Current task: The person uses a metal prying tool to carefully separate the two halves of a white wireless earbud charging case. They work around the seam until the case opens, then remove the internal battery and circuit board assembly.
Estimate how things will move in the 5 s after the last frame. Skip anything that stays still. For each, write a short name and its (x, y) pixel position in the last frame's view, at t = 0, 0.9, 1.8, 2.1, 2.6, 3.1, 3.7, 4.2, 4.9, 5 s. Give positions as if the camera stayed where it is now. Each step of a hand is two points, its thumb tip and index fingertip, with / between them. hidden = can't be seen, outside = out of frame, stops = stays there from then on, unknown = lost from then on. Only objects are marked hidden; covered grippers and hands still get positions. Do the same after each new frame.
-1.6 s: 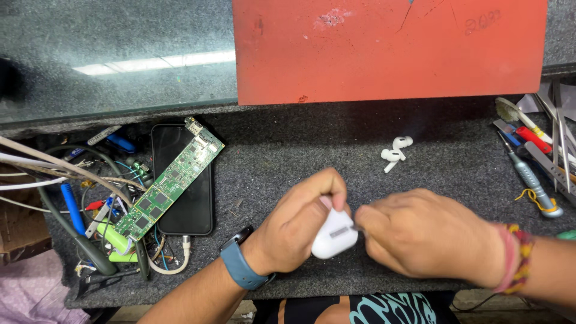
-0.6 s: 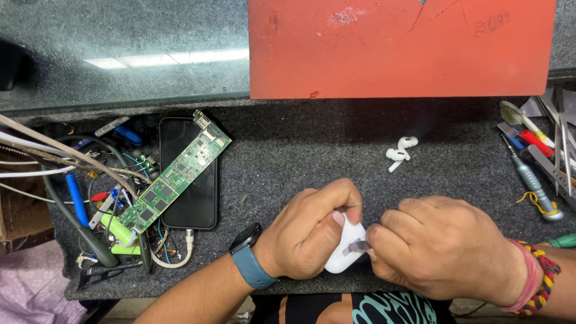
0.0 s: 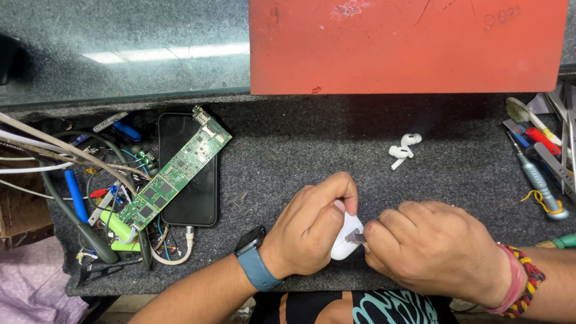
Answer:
white earbud charging case shell: (346, 236) (351, 243) (349, 231) (348, 233) (351, 249) (348, 254) (346, 244) (344, 247) (342, 254) (343, 253)
flat metal prying tool: (356, 238) (359, 244) (352, 234) (350, 233) (351, 239) (354, 247) (357, 244) (375, 238) (378, 247) (377, 244)
left hand: (336, 207)/(348, 212) (347, 212)/(356, 221) (338, 206)/(342, 215) (337, 210)/(338, 219) (338, 211)/(343, 227) (349, 228)/(342, 227) (346, 218)/(340, 226) (335, 226)/(355, 229) (330, 231)/(361, 233) (328, 230)/(360, 229)
right hand: (368, 239)/(396, 244) (374, 254)/(386, 248) (365, 234)/(379, 238) (365, 238)/(378, 237) (374, 260)/(380, 244) (375, 263)/(384, 248) (377, 258)/(369, 238) (393, 245)/(382, 228) (384, 253)/(401, 247) (386, 248)/(395, 237)

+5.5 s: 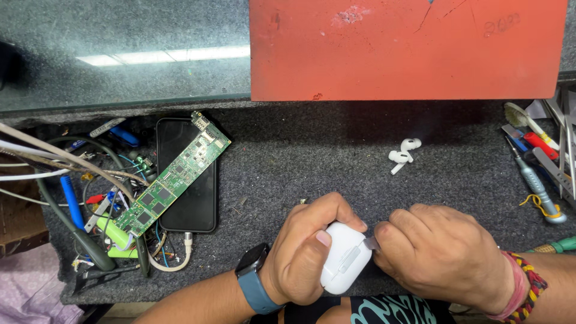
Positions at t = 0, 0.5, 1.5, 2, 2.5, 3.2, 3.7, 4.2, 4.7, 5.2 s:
white earbud charging case shell: (345, 257) (347, 257) (344, 276) (343, 241) (346, 251) (345, 280) (340, 239) (355, 227) (366, 205) (357, 199)
flat metal prying tool: (371, 243) (372, 245) (373, 271) (365, 229) (366, 237) (371, 279) (377, 237) (408, 207) (422, 192) (405, 195)
left hand: (330, 232)/(357, 231) (339, 231)/(356, 237) (337, 247)/(357, 258) (328, 214)/(344, 221) (335, 222)/(351, 233) (346, 249)/(357, 267) (323, 212)/(350, 206) (348, 232)/(359, 193) (358, 210)/(369, 182) (333, 169)/(374, 169)
right hand: (376, 238)/(396, 244) (385, 262)/(400, 250) (389, 282)/(411, 280) (368, 235)/(390, 231) (375, 257)/(386, 255) (383, 292)/(405, 292) (376, 240)/(396, 233) (374, 241)/(366, 209) (373, 225)/(375, 192) (399, 260)/(377, 206)

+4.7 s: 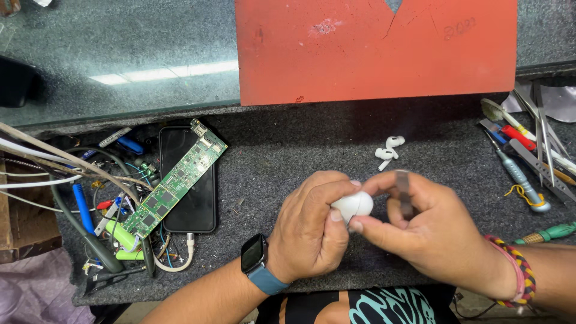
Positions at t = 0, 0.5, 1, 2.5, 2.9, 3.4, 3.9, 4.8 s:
white earbud charging case shell: (351, 207) (342, 201) (334, 216) (341, 217) (337, 207) (339, 207) (344, 226) (340, 212)
flat metal prying tool: (404, 193) (390, 198) (377, 202) (354, 224) (350, 203) (356, 201) (377, 188) (416, 166)
white charging case lid: hidden (339, 197) (334, 192) (336, 198) (328, 186) (331, 185) (351, 215) (366, 178)
white insert with battery and red circuit board: hidden hidden (334, 214) (341, 215) (336, 200) (339, 198) (343, 225) hidden
left hand: (342, 210)/(350, 184) (320, 174)/(359, 173) (315, 167)/(365, 205) (332, 168)/(353, 220) (310, 158)/(350, 193) (315, 156)/(356, 194) (335, 170)/(370, 222) (322, 177)/(362, 204)
right hand: (360, 227)/(362, 195) (378, 255)/(358, 206) (382, 215)/(399, 210) (361, 232)/(375, 219) (357, 206)/(382, 206) (358, 214)/(379, 210) (365, 226)/(353, 200) (381, 183)/(377, 170)

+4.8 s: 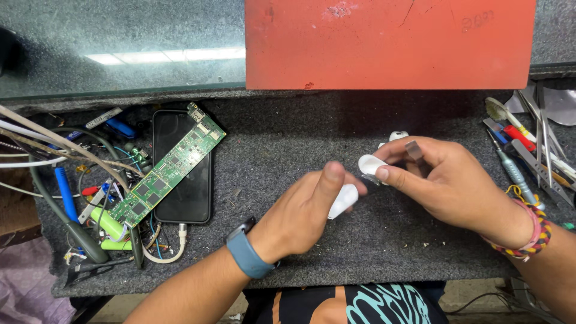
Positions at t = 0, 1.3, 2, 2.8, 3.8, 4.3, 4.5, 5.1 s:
white earbud charging case shell: (343, 202) (348, 220) (303, 165) (286, 163) stops
flat metal prying tool: (418, 157) hidden (425, 158) (423, 165) (409, 177) (440, 181) (442, 183) (434, 179)
white insert with battery and red circuit board: hidden (357, 212) (384, 186) (380, 188) (377, 201) (368, 190) (369, 188) (372, 193)
left hand: (330, 163)/(362, 195) (350, 177)/(358, 217) (335, 162)/(318, 138) (363, 208)/(368, 178) (382, 233)/(370, 174) (371, 211)/(364, 169) (371, 213)/(368, 170) (372, 216)/(374, 177)
right hand: (382, 174)/(377, 161) (368, 222)/(360, 205) (399, 188)/(380, 182) (396, 192)/(377, 181) (385, 199)/(374, 209) (390, 197)/(386, 181) (394, 197)/(389, 188) (393, 200)/(389, 196)

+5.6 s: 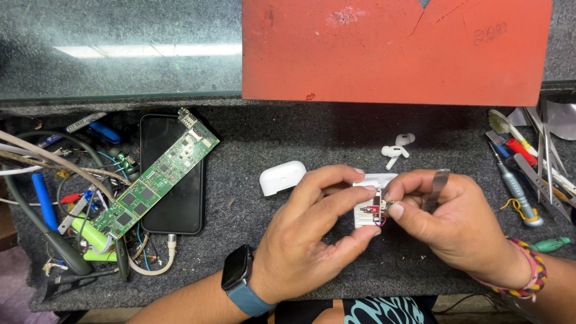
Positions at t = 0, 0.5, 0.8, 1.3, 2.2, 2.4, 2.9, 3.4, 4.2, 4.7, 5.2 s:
white earbud charging case shell: (283, 177) (283, 177) (283, 177) (283, 177) (279, 180) (288, 180) (258, 151) stops
flat metal prying tool: (436, 189) (434, 189) (430, 183) (426, 184) (460, 157) (456, 156) (436, 169) hidden hidden hidden hidden
white insert with battery and red circuit board: (369, 205) (367, 206) (364, 205) (365, 203) (399, 166) (397, 164) (380, 181) (374, 197) (371, 202) (371, 201) (369, 193)
left hand: (373, 236)/(371, 192) (369, 234)/(373, 189) (367, 232)/(371, 188) (366, 234)/(368, 184) (290, 199)/(284, 154) (291, 196)/(299, 159) (278, 161)/(262, 122) (365, 228)/(367, 170) (347, 202)/(383, 192) (358, 216)/(372, 188) (356, 212)/(366, 181)
right hand: (400, 212)/(394, 205) (395, 208)/(385, 205) (395, 205)/(385, 204) (391, 204)/(377, 210) (414, 174)/(402, 157) (411, 171)/(400, 156) (394, 179)/(377, 173) (390, 213)/(386, 192) (384, 220)/(387, 189) (382, 214)/(388, 185) (397, 213)/(399, 200)

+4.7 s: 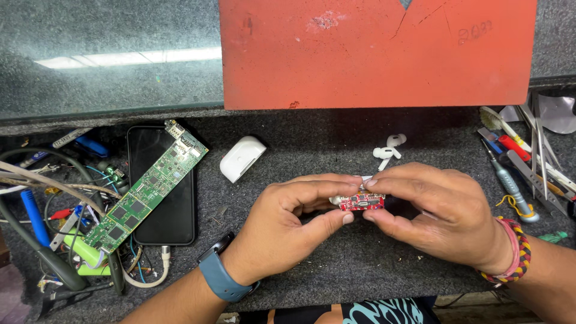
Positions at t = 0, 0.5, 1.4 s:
white insert with battery and red circuit board: (358, 202) (357, 194) (331, 171)
left hand: (346, 218)/(359, 189) (344, 214)/(353, 183) (327, 185)/(328, 164)
right hand: (371, 215)/(374, 185) (384, 213)/(385, 200) (410, 163)/(419, 129)

